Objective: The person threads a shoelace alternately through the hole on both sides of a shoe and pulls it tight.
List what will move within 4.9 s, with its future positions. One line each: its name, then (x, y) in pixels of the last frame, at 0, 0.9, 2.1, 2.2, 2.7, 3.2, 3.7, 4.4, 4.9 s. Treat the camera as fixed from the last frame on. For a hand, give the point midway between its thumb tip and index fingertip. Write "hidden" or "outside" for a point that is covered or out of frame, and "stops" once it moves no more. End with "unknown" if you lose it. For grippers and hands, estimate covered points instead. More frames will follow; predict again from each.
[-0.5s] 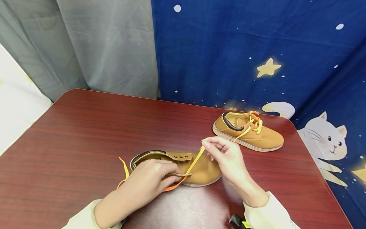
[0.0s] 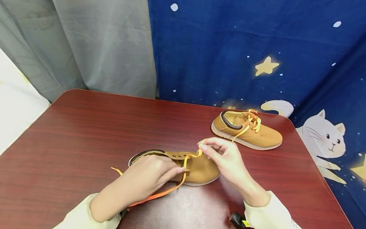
left hand: (174, 175) (182, 156) (182, 152) (183, 152) (184, 154) (183, 150) (183, 146) (185, 143) (184, 150)
right hand: (197, 147) (187, 156) (182, 163) (182, 163) (183, 162) (184, 162) (187, 153) stops

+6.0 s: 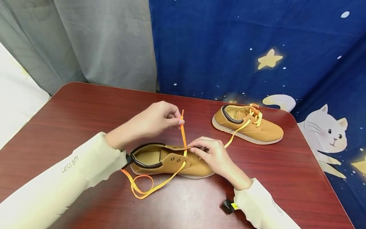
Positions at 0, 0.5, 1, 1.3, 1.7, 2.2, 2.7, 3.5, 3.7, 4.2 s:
yellow-orange shoelace: (184, 164) (185, 153) stops
left hand: (178, 125) (175, 100) (172, 81) (170, 80) (173, 97) (174, 115) (162, 97) (145, 75) (143, 75) (163, 115)

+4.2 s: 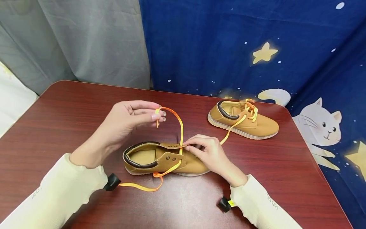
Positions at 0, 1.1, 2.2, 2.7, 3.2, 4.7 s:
yellow-orange shoelace: (181, 151) (179, 164) (184, 156) (183, 160) (180, 158) (180, 160)
left hand: (157, 113) (179, 154) (179, 164) (175, 166) (176, 161) (174, 161)

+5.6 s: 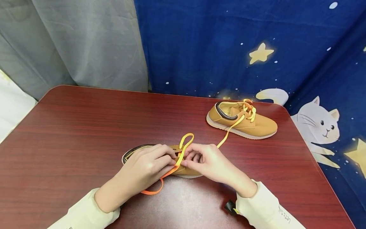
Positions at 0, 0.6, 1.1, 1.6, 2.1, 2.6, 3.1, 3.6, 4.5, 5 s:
left hand: (172, 164) (173, 167) (171, 165) (163, 159) (165, 165) (173, 165) (170, 164) (168, 153) (160, 122) (167, 102)

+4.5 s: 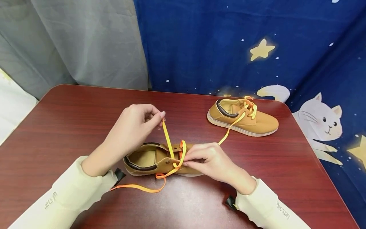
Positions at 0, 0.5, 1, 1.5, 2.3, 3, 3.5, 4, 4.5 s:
yellow-orange shoelace: (177, 163) (175, 162) (175, 161) (176, 162) (176, 162) (176, 162) (176, 160) (170, 172) (167, 166)
left hand: (160, 120) (167, 100) (162, 91) (159, 108) (153, 139) (154, 138) stops
right hand: (180, 164) (179, 164) (179, 164) (179, 163) (177, 164) (175, 171) (171, 178) (165, 184) (166, 174)

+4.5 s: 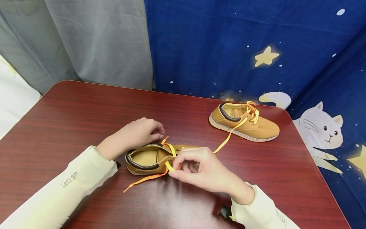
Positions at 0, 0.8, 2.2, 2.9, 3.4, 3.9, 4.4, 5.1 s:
yellow-orange shoelace: (170, 167) (174, 146) (190, 148) (191, 158) (189, 159) stops
left hand: (158, 137) (163, 136) (176, 127) (177, 130) (168, 139) (168, 150) (170, 149) (163, 147)
right hand: (169, 175) (172, 142) (192, 113) (173, 134) (176, 140) (174, 141) (175, 140) (175, 137)

